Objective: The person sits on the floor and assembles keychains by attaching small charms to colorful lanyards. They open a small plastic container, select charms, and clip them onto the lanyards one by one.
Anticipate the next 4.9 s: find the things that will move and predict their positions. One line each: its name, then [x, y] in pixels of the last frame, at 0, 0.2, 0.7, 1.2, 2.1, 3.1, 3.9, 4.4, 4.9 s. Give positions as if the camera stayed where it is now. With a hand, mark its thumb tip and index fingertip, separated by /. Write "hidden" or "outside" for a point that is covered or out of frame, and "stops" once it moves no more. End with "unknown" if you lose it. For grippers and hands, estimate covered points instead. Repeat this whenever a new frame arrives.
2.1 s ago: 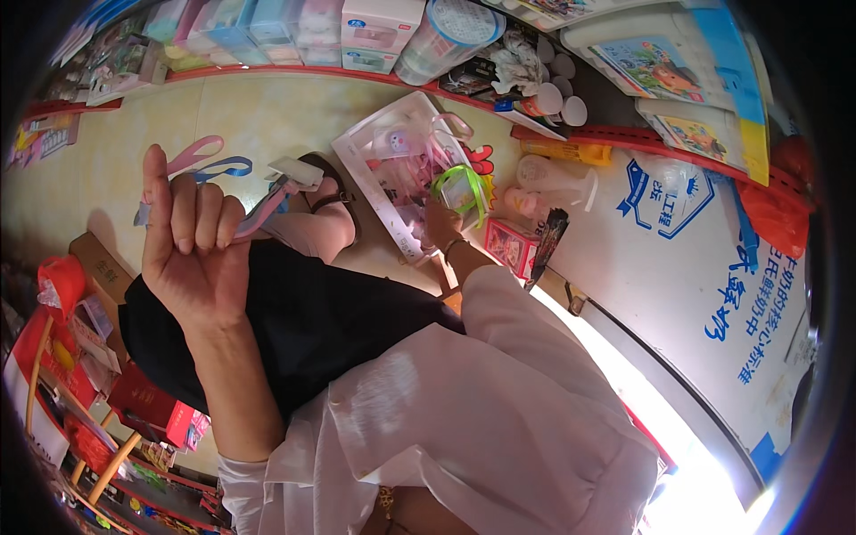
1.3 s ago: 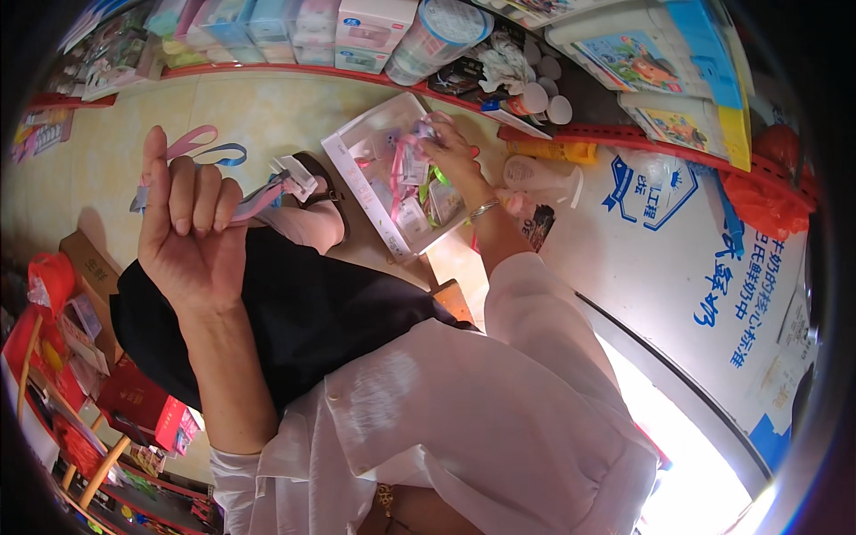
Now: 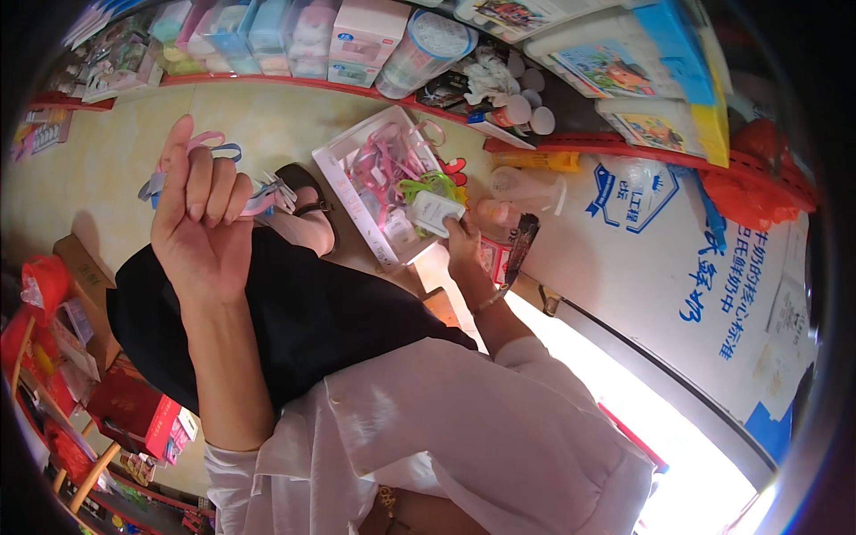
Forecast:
bunch of blue and pink lanyards with card holders: [257, 198] [267, 217] [283, 215] [207, 189] [245, 210] [235, 192] [258, 151] [284, 164] [285, 162]
white card holder with gray lanyard: [436, 213] [470, 212] [584, 159] [492, 303] [384, 213] hidden hidden hidden hidden
left hand: [173, 159]/[190, 117] [194, 154]/[220, 121] [284, 168]/[305, 211] [175, 148]/[193, 159] [153, 159]/[164, 114] [163, 149]/[187, 112] [154, 153]/[171, 120] [152, 167]/[174, 164] [145, 178]/[177, 145]
right hand: [446, 217]/[445, 209] [491, 216]/[488, 204] [694, 237]/[656, 142] [527, 297]/[520, 286] [417, 222]/[414, 209] [235, 225]/[233, 189] [422, 131]/[406, 166] [417, 157]/[431, 162] [409, 141]/[399, 118]

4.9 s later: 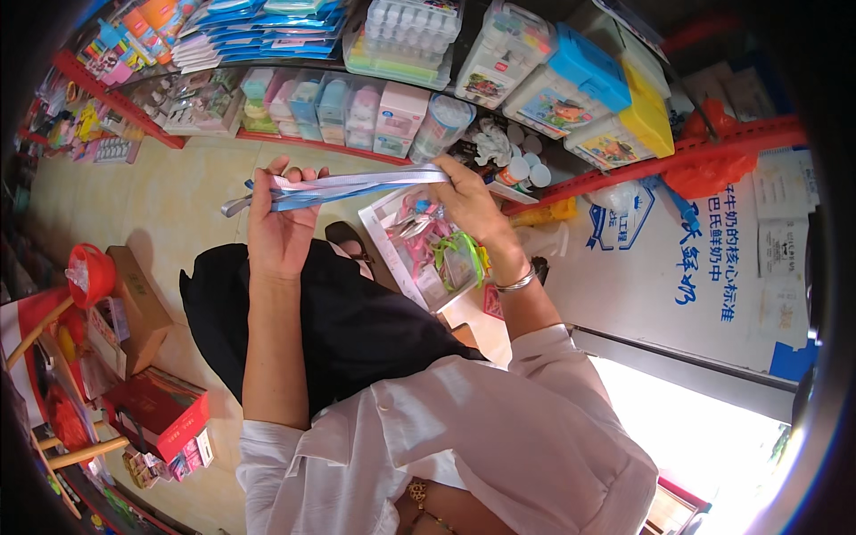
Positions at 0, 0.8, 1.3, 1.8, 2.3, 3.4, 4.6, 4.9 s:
bunch of blue and pink lanyards with card holders: [350, 186] [414, 170] [379, 211] [370, 229] [352, 223] [358, 233] [345, 242] [345, 244]
green lanyard with clear cartoon card holder: [457, 259] [457, 259] [457, 259] [457, 259] [457, 259] [505, 264] [469, 256] [455, 254]
left hand: [257, 173]/[284, 158] [292, 164]/[310, 166] [405, 227]/[402, 165] [393, 226]/[393, 235] [305, 158]/[344, 146] [355, 162]/[382, 167] [320, 167]/[348, 165] [319, 168]/[349, 165]
right hand: [432, 182]/[425, 168] [508, 167]/[493, 173] [392, 226]/[381, 207] [373, 223]/[365, 204] [431, 275]/[428, 270] [509, 243]/[489, 250] [465, 242]/[442, 241] [437, 271]/[436, 274]

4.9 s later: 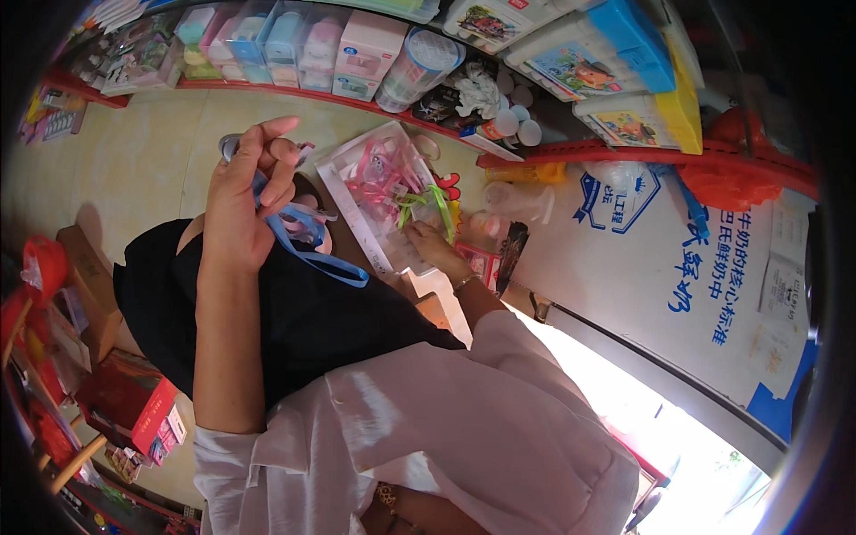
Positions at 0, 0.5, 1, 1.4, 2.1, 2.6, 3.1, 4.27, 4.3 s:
bunch of blue and pink lanyards with card holders: [288, 227] [291, 203] [296, 184] [290, 193] [280, 209] [284, 211] [287, 213] [260, 224] [257, 219]
clear card holder with lavender picture card: hidden hidden hidden hidden [410, 202] [406, 198] [393, 184] [388, 234] [388, 234]
left hand: [252, 130]/[293, 122] [236, 121]/[275, 106] [242, 115]/[283, 100] [242, 117]/[281, 99] [229, 123]/[268, 106] [237, 121]/[273, 111] [246, 126]/[281, 116] [194, 149]/[229, 130] [191, 148]/[226, 127]
right hand: [404, 229]/[403, 231] [404, 239]/[398, 229] [403, 216]/[402, 205] [435, 228]/[435, 216] [441, 204]/[441, 208] [444, 190]/[435, 184] [439, 187]/[432, 185] [414, 224]/[411, 210] [415, 221]/[412, 207]

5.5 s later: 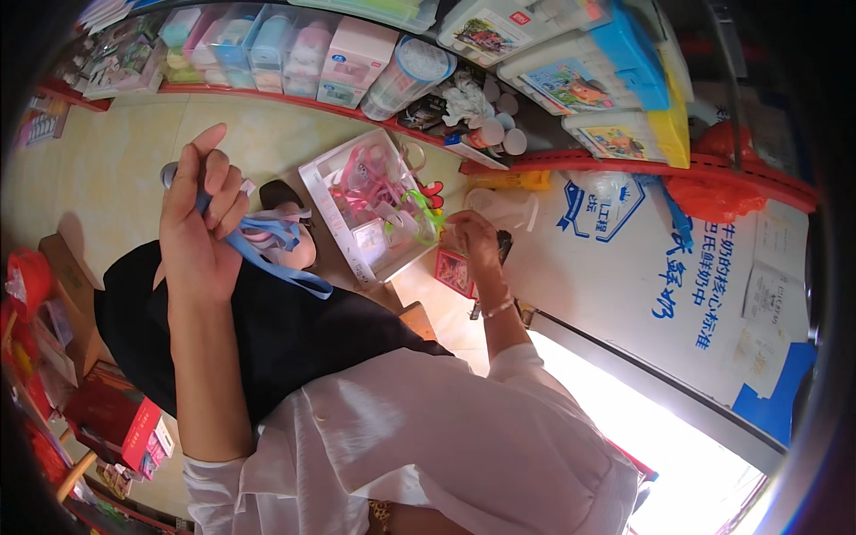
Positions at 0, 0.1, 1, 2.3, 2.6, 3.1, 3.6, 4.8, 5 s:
bunch of blue and pink lanyards with card holders: [257, 233] [263, 236] [286, 271] [296, 262] [298, 258] [298, 261] [290, 266] [278, 262] [281, 261]
green lanyard with clear cartoon card holder: [431, 218] [449, 237] [543, 256] [387, 206] [248, 345] [171, 397] [180, 437] [129, 413] [131, 416]
left hand: [186, 151]/[222, 128] [189, 150]/[225, 125] [298, 162]/[336, 163] [307, 157]/[309, 199] [302, 154]/[307, 188] [291, 150]/[300, 189] [305, 153]/[309, 187] [278, 150]/[279, 172] [284, 154]/[287, 169]
right hand: [461, 226]/[450, 222] [486, 227]/[477, 226] [750, 387]/[753, 375] [756, 188]/[763, 145] [535, 212]/[523, 175] [299, 218]/[312, 170] [327, 205]/[337, 193] [333, 213]/[341, 210] [334, 214]/[336, 217]

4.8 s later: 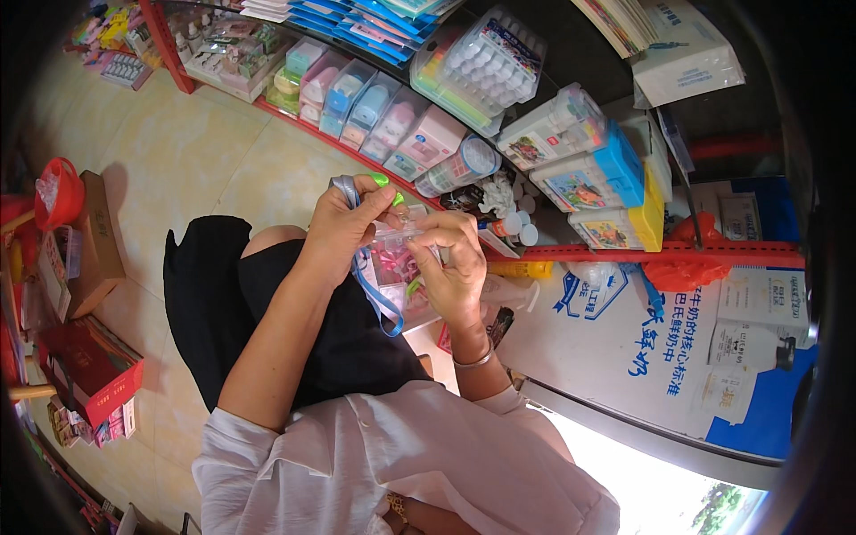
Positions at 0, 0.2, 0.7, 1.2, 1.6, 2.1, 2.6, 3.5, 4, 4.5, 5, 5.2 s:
green lanyard with clear cartoon card holder: [397, 230] [397, 232] [396, 237] [397, 247] [395, 248] [394, 250] [394, 249] [390, 246] [393, 249] [393, 248] [390, 258] [392, 261]
right hand: [411, 243]/[422, 239] [410, 244]/[419, 243] [417, 240]/[422, 235] [411, 236]/[416, 229] [409, 234]/[417, 231] [407, 237]/[416, 231] [404, 234]/[418, 235] [405, 243]/[413, 234] [402, 244]/[414, 236] [404, 237]/[417, 231] [400, 233]/[410, 222] [401, 230]/[410, 222]

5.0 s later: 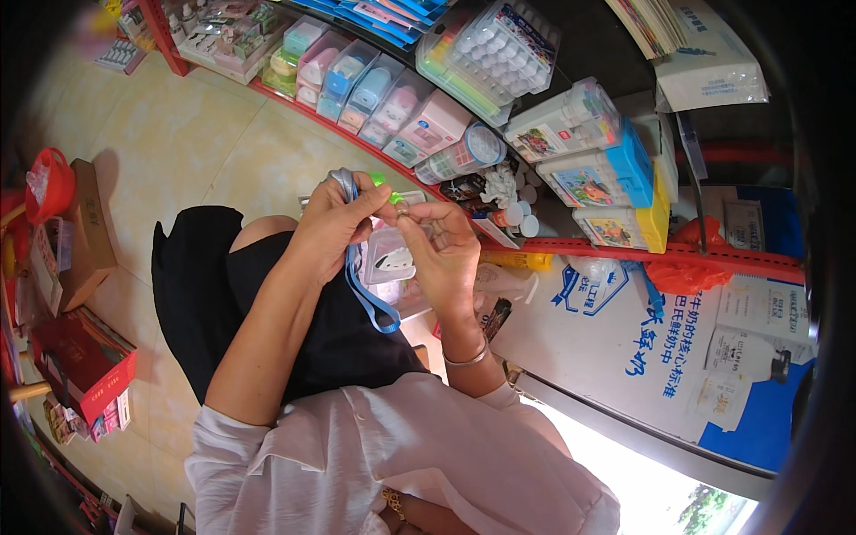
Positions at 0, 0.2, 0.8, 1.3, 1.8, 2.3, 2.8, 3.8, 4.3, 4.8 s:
green lanyard with clear cartoon card holder: [391, 251] [392, 254] [393, 249] [399, 236] [396, 241] [398, 246] [400, 255] [397, 248] stops
left hand: [385, 185]/[374, 200] [384, 185]/[375, 202] [383, 181]/[378, 203] [390, 186]/[385, 204] [390, 189]/[386, 206] [390, 191]/[383, 209] [394, 195]/[382, 210] [398, 192]/[388, 205] [397, 195]/[388, 210] [397, 199]/[386, 215]
right hand: [401, 225]/[412, 213] [402, 222]/[412, 213] [404, 220]/[416, 209] [411, 238]/[421, 233] [412, 237]/[422, 232] [410, 236]/[421, 228] [406, 232]/[407, 220] [411, 231]/[410, 221] stops

